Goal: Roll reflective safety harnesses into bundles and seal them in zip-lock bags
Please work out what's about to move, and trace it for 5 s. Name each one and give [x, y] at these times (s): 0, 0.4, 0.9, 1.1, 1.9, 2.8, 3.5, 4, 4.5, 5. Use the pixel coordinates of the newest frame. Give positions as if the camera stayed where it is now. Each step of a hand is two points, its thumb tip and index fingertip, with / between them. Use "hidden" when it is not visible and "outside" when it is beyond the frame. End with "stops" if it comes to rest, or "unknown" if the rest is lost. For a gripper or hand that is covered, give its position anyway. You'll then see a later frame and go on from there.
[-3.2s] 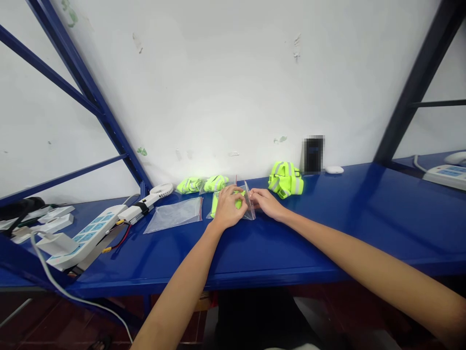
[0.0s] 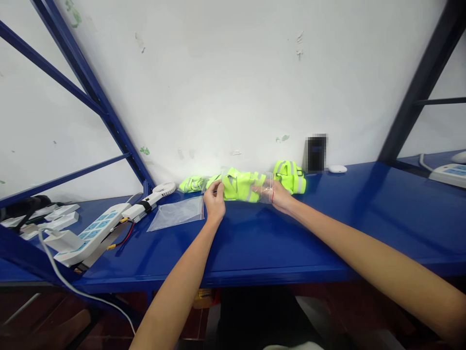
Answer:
neon yellow reflective harness: [241, 185] [243, 174] [261, 157] [248, 166] [247, 179] [258, 175] stops
clear zip-lock bag: [246, 186] [230, 175] [172, 172] [173, 195] [175, 209] stops
neon yellow reflective harness: [214, 181] [214, 181] [214, 181] [214, 181] [214, 181] [214, 181] [224, 191] stops
clear zip-lock bag: [221, 182] [221, 182] [221, 182] [221, 182] [221, 182] [221, 182] [230, 191] [229, 196] stops
left hand: [221, 183]/[224, 182] [201, 172]/[203, 173] [141, 179]/[144, 181] [146, 193]/[147, 194] [186, 217]/[183, 204] [198, 217]/[200, 209] [219, 184]/[222, 185] [242, 192]/[242, 194] [245, 195]/[242, 199] [243, 195]/[242, 200]
right hand: [253, 190]/[250, 184] [260, 175]/[256, 169] [270, 153]/[269, 158] [259, 156]/[260, 161] [248, 183]/[249, 179] [231, 195]/[232, 192] [249, 191]/[250, 198] [244, 190]/[246, 197] stops

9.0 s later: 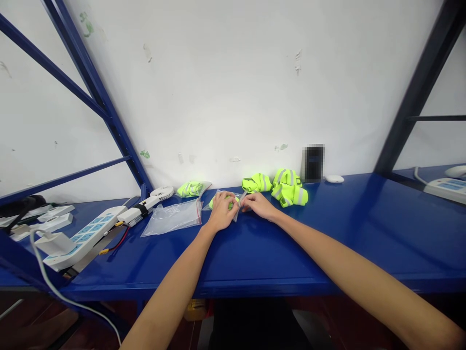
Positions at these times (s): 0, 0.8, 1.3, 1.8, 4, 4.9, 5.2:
neon yellow reflective harness: [221, 202] [221, 202] [220, 203] [219, 204] [229, 194] [232, 194] [234, 193]
clear zip-lock bag: [224, 204] [224, 204] [225, 204] [225, 204] [232, 197] stops
left hand: [238, 203]/[237, 208] [240, 203]/[237, 208] [237, 201]/[237, 208] [235, 199]/[237, 206] [224, 193]/[222, 187] unknown
right hand: [242, 202]/[241, 208] [240, 203]/[240, 209] [240, 203]/[242, 209] [238, 201]/[245, 207] [239, 199]/[241, 205] [242, 196]/[243, 194] [240, 197]/[240, 192]

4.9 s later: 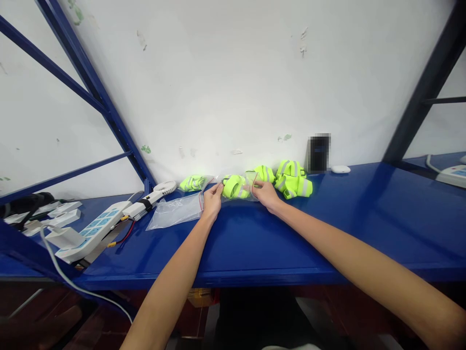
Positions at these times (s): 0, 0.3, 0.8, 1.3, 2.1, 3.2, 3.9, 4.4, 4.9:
clear zip-lock bag: [176, 211] [176, 211] [176, 211] [176, 211] [176, 211] [176, 211] [184, 208] [190, 210] [192, 213]
neon yellow reflective harness: [234, 187] [236, 186] [242, 183] [247, 184] [254, 186] stops
clear zip-lock bag: [237, 188] [236, 186] [230, 182] [221, 184] [176, 200] [181, 208] [186, 206] [192, 209] [195, 212]
clear zip-lock bag: [177, 213] [177, 213] [177, 213] [177, 213] [177, 213] [177, 213] [184, 210] [190, 212] [192, 215]
right hand: [245, 188]/[245, 186] [242, 189]/[243, 185] [247, 185]/[251, 176] unknown

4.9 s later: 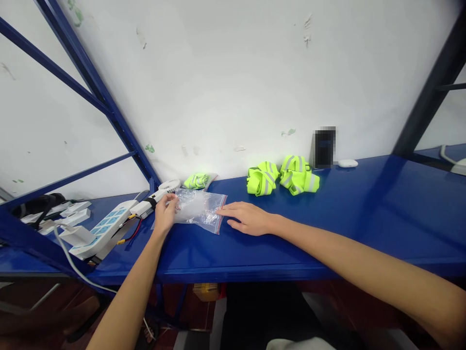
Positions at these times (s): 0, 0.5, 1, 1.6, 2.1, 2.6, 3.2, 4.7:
clear zip-lock bag: [197, 210] [181, 206] stops
clear zip-lock bag: [199, 209] [180, 202] [187, 205] [186, 201] [182, 206] stops
zip-lock bag with rolled neon harness: [199, 181] [199, 181] [199, 181] [199, 181] [199, 181] [199, 181] [199, 181] [217, 181]
clear zip-lock bag: [197, 212] [181, 208] stops
left hand: [178, 198]/[177, 198] [156, 195]/[155, 195] [187, 190]/[188, 190] [193, 186]/[192, 179] [205, 202]/[203, 194] [205, 202]/[202, 190] [195, 189]/[196, 187] [212, 170]/[211, 173]
right hand: [230, 222]/[214, 214] [234, 214]/[220, 203] [234, 214]/[222, 207] [234, 216]/[225, 211] [233, 217]/[225, 212] [234, 218]/[226, 214] [234, 218]/[226, 214] [236, 207]/[226, 188]

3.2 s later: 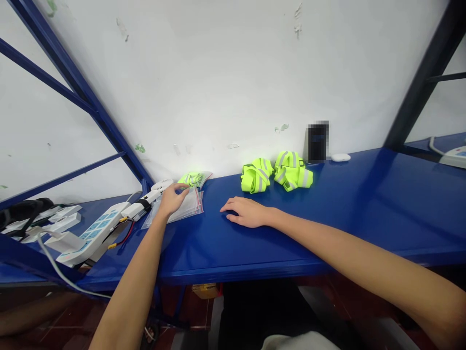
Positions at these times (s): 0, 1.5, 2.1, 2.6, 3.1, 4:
clear zip-lock bag: [175, 207] [175, 207] [173, 218] [176, 219] [177, 206] [168, 209]
clear zip-lock bag: [176, 205] [176, 205] [173, 215] [177, 217] [177, 204] [168, 207]
zip-lock bag with rolled neon harness: [194, 179] [209, 181] [218, 190] [219, 192] [218, 192] [226, 198]
clear zip-lock bag: [176, 209] [176, 209] [173, 219] [177, 221] [177, 208] [169, 211]
left hand: [188, 189]/[189, 187] [204, 169]/[204, 172] [202, 184]/[203, 184] [191, 196]/[188, 203] [186, 190]/[185, 188] [233, 189]/[231, 191]
right hand: [228, 217]/[220, 214] [230, 206]/[219, 187] [231, 201]/[234, 203] [234, 199]/[236, 203] [233, 200]/[235, 203] [239, 194]/[239, 195]

